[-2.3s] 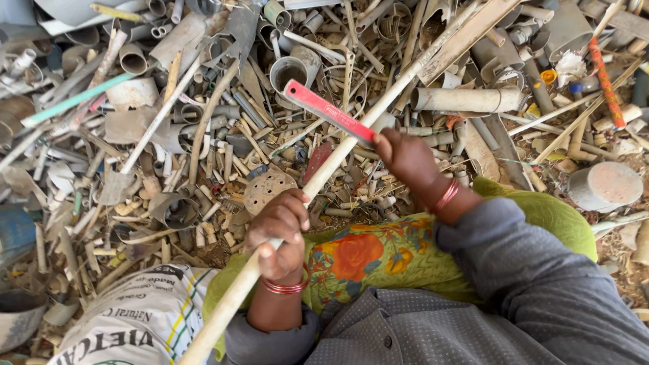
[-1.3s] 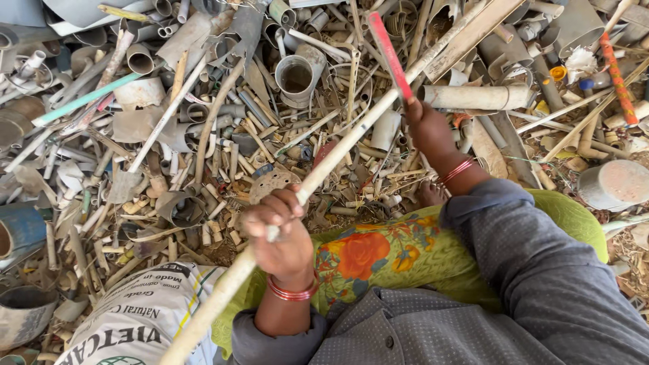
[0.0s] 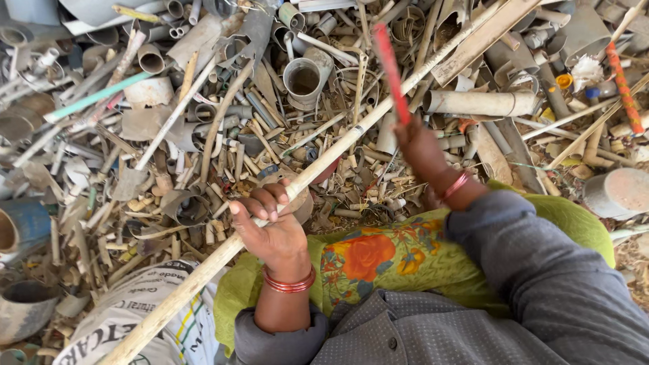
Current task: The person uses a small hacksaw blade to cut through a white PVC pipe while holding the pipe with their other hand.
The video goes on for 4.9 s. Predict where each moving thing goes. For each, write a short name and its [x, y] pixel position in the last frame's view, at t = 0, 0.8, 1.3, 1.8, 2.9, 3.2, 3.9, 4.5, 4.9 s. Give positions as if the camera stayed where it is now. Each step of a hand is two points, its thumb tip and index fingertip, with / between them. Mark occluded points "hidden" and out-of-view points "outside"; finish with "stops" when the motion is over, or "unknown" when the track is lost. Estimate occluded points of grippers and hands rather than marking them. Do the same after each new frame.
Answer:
long white PVC pipe: [312, 172] [328, 176] [309, 169] [300, 168] [306, 169] [302, 168] [301, 168] [316, 170] [316, 168]
red hacksaw blade with handle: [396, 96] [421, 86] [412, 90] [413, 88] [415, 89] [389, 99] [379, 105] [413, 85] [418, 83]
left hand: [229, 209]/[262, 218] [280, 213]/[290, 210] [228, 203]/[260, 207] [222, 194]/[250, 199] [232, 191]/[257, 197] [231, 186]/[255, 193] [234, 184]/[257, 191] [253, 191]/[277, 198] [259, 185]/[278, 194]
right hand: [391, 127]/[398, 127] [414, 113]/[422, 116] [408, 116]/[411, 120] [410, 115]/[419, 113] [411, 113]/[418, 118] [396, 128]/[407, 123] [391, 137]/[403, 134] [415, 115]/[425, 113] [416, 112]/[429, 109]

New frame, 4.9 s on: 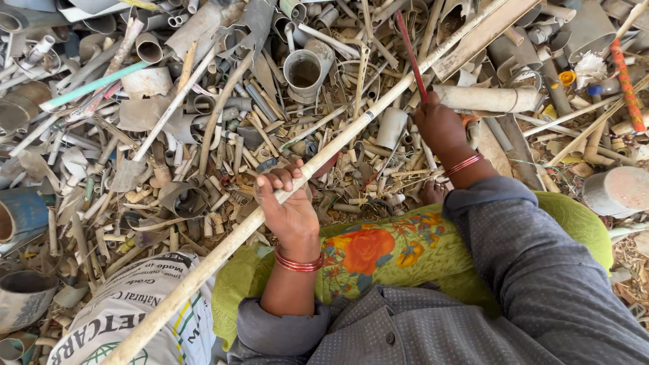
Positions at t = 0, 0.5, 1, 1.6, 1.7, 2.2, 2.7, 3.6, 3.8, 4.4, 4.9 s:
long white PVC pipe: [315, 163] [334, 171] [314, 160] [302, 191] [300, 191] [306, 219] [274, 229] [293, 187] [288, 185] [290, 186] [291, 181]
red hacksaw blade with handle: [418, 78] [425, 74] [394, 91] [407, 77] [416, 75] [378, 98] [355, 116] [407, 97] [339, 161] [400, 102] [358, 130]
left hand: [258, 180]/[277, 189] [324, 187]/[325, 172] [252, 197]/[288, 197] [283, 251]/[260, 223] [251, 266]/[245, 237] outside/[193, 353] [145, 359]/[209, 308] [213, 224]/[256, 223] [203, 214]/[247, 217] [210, 209]/[250, 213] [210, 206]/[245, 211]
right hand: [416, 108]/[429, 105] [421, 109]/[435, 105] [396, 126]/[410, 119] [401, 115]/[418, 100] [398, 116]/[421, 94] [377, 142]/[385, 122] [365, 159]/[365, 140] [398, 133]/[399, 134] [362, 187]/[360, 173] [394, 131]/[394, 134] [371, 158]/[372, 157]

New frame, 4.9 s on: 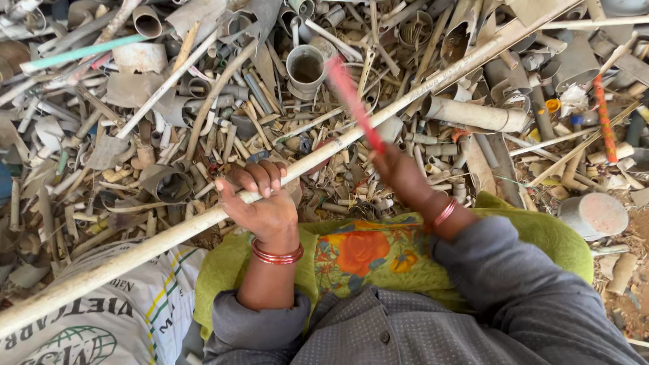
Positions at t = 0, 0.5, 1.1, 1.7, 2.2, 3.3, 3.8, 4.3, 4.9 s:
long white PVC pipe: [302, 165] [302, 168] [297, 164] [298, 169] [300, 169] [306, 170] [316, 169] stops
red hacksaw blade with handle: [365, 125] [368, 118] [369, 120] [403, 103] [409, 99] [350, 146] [355, 143] [353, 141] [409, 99]
left hand: [215, 182]/[251, 191] [218, 182]/[252, 193] [216, 174]/[247, 183] [219, 181]/[249, 190] [226, 179]/[255, 189] [250, 194]/[276, 198] [260, 204]/[284, 203] [254, 193]/[281, 198] [238, 191]/[271, 192]
right hand: [375, 154]/[375, 154] [382, 152]/[379, 148] [375, 153]/[372, 149] [394, 130]/[391, 133] [397, 127]/[393, 132] [361, 183]/[359, 168] [370, 178]/[372, 172] [363, 169]/[362, 158] [406, 124]/[402, 123]

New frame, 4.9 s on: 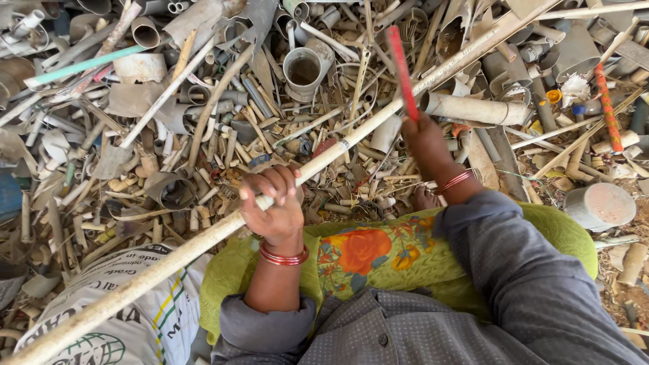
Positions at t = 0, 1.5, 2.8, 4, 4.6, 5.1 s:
red hacksaw blade with handle: [408, 96] [371, 120] [400, 104] [345, 151] [361, 117] [356, 122]
left hand: [239, 193]/[271, 194] [263, 214]/[288, 209] [259, 193]/[286, 195] [259, 183]/[283, 191] [261, 203]/[283, 203] [252, 212]/[284, 202]
right hand: [405, 121]/[401, 120] [377, 152]/[380, 149] [398, 135]/[398, 128] [363, 176]/[364, 165] [376, 142]/[380, 140] [378, 152]/[385, 142]

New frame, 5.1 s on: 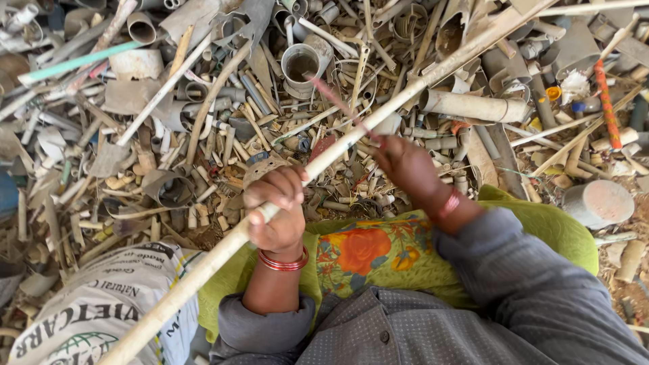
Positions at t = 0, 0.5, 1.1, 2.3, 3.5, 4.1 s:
long white PVC pipe: [314, 169] [317, 168] [331, 171] [325, 164] [364, 188] [361, 173]
red hacksaw blade with handle: [357, 122] [350, 141] [388, 92] [388, 92] [450, 82] [392, 121]
left hand: [253, 217]/[285, 206] [261, 210]/[289, 203] [287, 227]/[309, 218] [261, 214]/[291, 206] [347, 280]/[341, 270] [334, 254]/[330, 254]
right hand: [379, 153]/[386, 142] [366, 172]/[374, 157] [398, 131]/[403, 122] [401, 128]/[409, 126] [456, 116]/[460, 112] [417, 164]/[414, 152]

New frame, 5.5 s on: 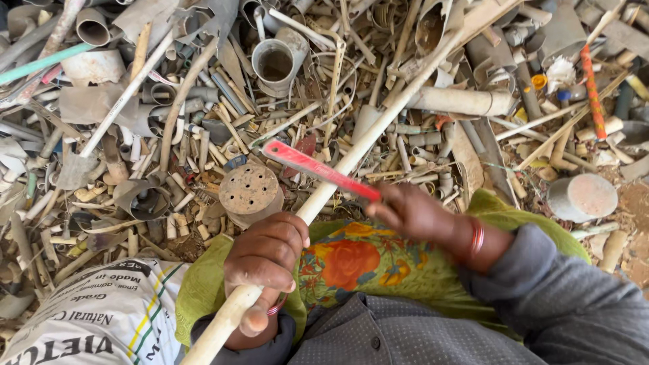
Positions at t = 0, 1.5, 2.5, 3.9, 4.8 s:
long white PVC pipe: [312, 206] [294, 204] [314, 224] outside outside
red hacksaw blade with handle: [347, 184] [355, 138] [452, 87] [555, 165] [550, 142]
left hand: [251, 331]/[291, 285] [242, 284]/[275, 260] [225, 295]/[285, 265] [413, 290]/[393, 280] [383, 286]/[363, 254]
right hand: [373, 206]/[368, 188] [370, 179]/[368, 166] [425, 108]/[420, 109] [523, 178]/[514, 157] [504, 163]/[488, 152]

